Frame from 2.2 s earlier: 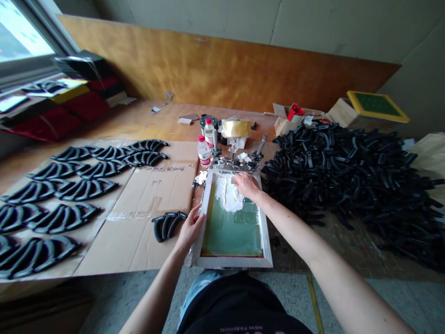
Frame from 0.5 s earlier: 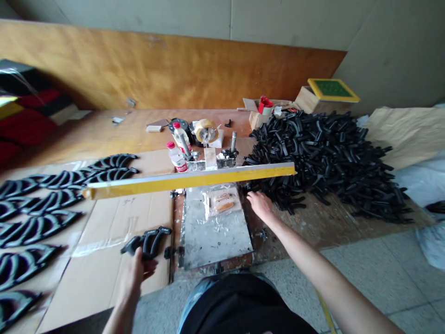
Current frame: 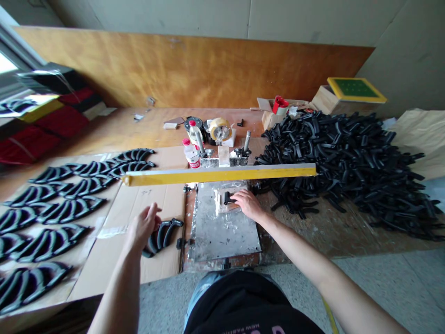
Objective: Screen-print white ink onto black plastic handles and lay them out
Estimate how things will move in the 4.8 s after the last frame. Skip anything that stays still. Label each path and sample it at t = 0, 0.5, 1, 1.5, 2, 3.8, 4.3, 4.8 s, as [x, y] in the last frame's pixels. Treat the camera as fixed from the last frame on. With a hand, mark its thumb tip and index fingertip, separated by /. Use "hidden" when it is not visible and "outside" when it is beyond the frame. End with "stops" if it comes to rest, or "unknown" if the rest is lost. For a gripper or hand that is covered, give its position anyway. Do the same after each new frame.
screen printing frame with green mesh: [222, 173] [226, 211] [228, 217] [228, 219] [228, 185] [226, 205] [232, 179] [229, 207]
small ink squeegee: [224, 156] [224, 156] [222, 194] [223, 202] [222, 160] stops
black plastic handle: [232, 198] hidden hidden hidden [125, 260] stops
left hand: [157, 205]/[160, 213] [177, 201]/[190, 199] [198, 220]/[196, 213] [197, 219]/[194, 213] [166, 180]/[182, 177] [172, 194]/[189, 195] [168, 177]/[183, 173] [175, 196]/[189, 197]

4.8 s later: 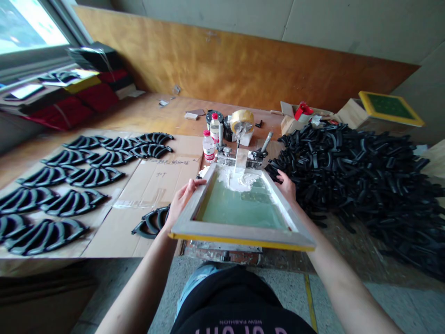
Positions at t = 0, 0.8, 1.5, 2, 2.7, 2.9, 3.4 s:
screen printing frame with green mesh: [240, 202] [234, 214] [242, 185] [261, 162] stops
small ink squeegee: [241, 158] [237, 189] [241, 152] stops
bunch of black plastic handles: [154, 222] [154, 222] [154, 222] [154, 222] [115, 219] [106, 211] [103, 206]
black plastic handle: hidden hidden hidden [206, 215] [124, 232] [116, 220] [115, 214]
left hand: [195, 181]/[205, 184] [207, 206]/[203, 199] [189, 168]/[203, 167] [213, 217]/[220, 223] [131, 232]/[140, 244] [123, 225]/[126, 229] [132, 217]/[134, 214]
right hand: [271, 180]/[274, 168] [240, 195]/[240, 197] [273, 161]/[271, 158] [223, 218]/[221, 216] [153, 226]/[157, 218] [149, 220]/[152, 214] [146, 221]/[152, 215]

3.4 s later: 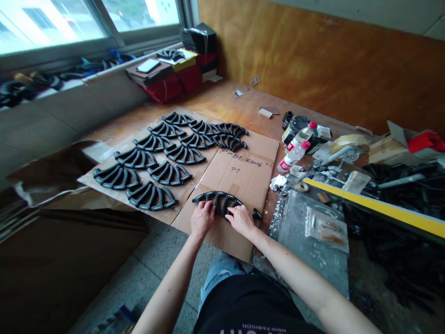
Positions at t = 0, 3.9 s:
screen printing frame with green mesh: [375, 204] [327, 236]
bunch of black plastic handles: [221, 201] [307, 191]
left hand: [214, 206]/[212, 202] [342, 223]/[326, 220]
right hand: [226, 216]/[228, 210] [382, 229]/[374, 218]

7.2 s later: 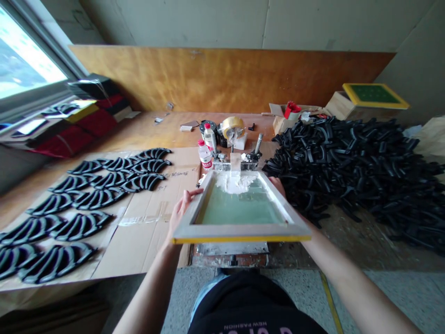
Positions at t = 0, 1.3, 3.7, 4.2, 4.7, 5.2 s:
screen printing frame with green mesh: [238, 202] [236, 216] [237, 218] [237, 217] [237, 217] [241, 164]
small ink squeegee: [236, 162] [234, 169] [235, 168] [237, 201] [232, 185] [236, 154]
left hand: [191, 193]/[203, 194] [201, 210]/[203, 205] [203, 214]/[202, 207] [207, 218]/[206, 212] [207, 216]/[204, 209] [188, 168]/[198, 167]

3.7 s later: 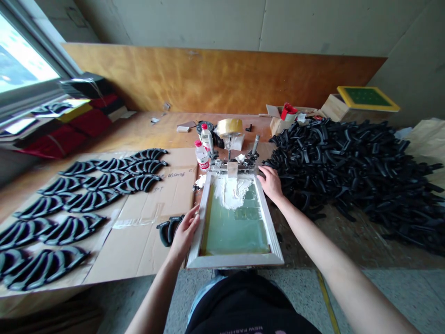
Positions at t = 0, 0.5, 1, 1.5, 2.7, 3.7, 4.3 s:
screen printing frame with green mesh: [234, 219] [234, 218] [234, 218] [238, 165] [234, 167] [234, 211] [234, 217]
small ink squeegee: [232, 169] [235, 201] [230, 186] [233, 155] [233, 155] [233, 155] [234, 203]
black plastic handle: hidden hidden hidden [238, 198] [159, 239] [152, 241] [152, 241]
left hand: [200, 215]/[199, 208] [205, 219]/[203, 213] [204, 217]/[201, 210] [184, 169]/[195, 168] [160, 232]/[158, 239] [189, 201]/[198, 200] [205, 218]/[203, 212]
right hand: [257, 177]/[256, 168] [238, 200]/[236, 202] [233, 193]/[228, 186] [255, 185]/[255, 181] [276, 197]/[273, 193] unknown

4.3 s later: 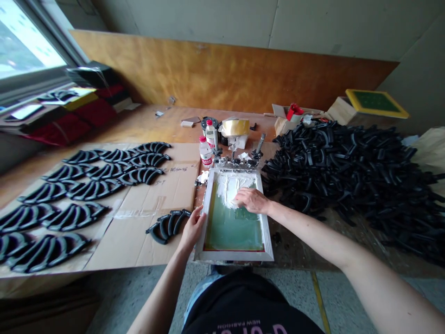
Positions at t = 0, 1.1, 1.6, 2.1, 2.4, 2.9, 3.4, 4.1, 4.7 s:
screen printing frame with green mesh: [234, 214] [244, 166] [244, 166] [244, 166] [246, 168] [235, 214] [232, 214] [234, 214] [244, 167]
small ink squeegee: [236, 200] [237, 153] [237, 153] [237, 153] [237, 153] [237, 153] [231, 188] [233, 169] [236, 151]
black plastic handle: hidden [239, 196] [200, 213] [140, 240] stops
black plastic handle: hidden hidden [285, 204] [238, 198] [234, 196] hidden hidden hidden [238, 196]
left hand: [206, 213]/[204, 208] [208, 181]/[213, 181] unknown
right hand: [241, 199]/[238, 201] [244, 199]/[243, 193] [279, 212]/[279, 208] [244, 203]/[239, 200] [238, 201]/[234, 198] [264, 180]/[262, 173] [235, 192]/[235, 192] [234, 179]/[229, 166] [247, 197]/[245, 190]

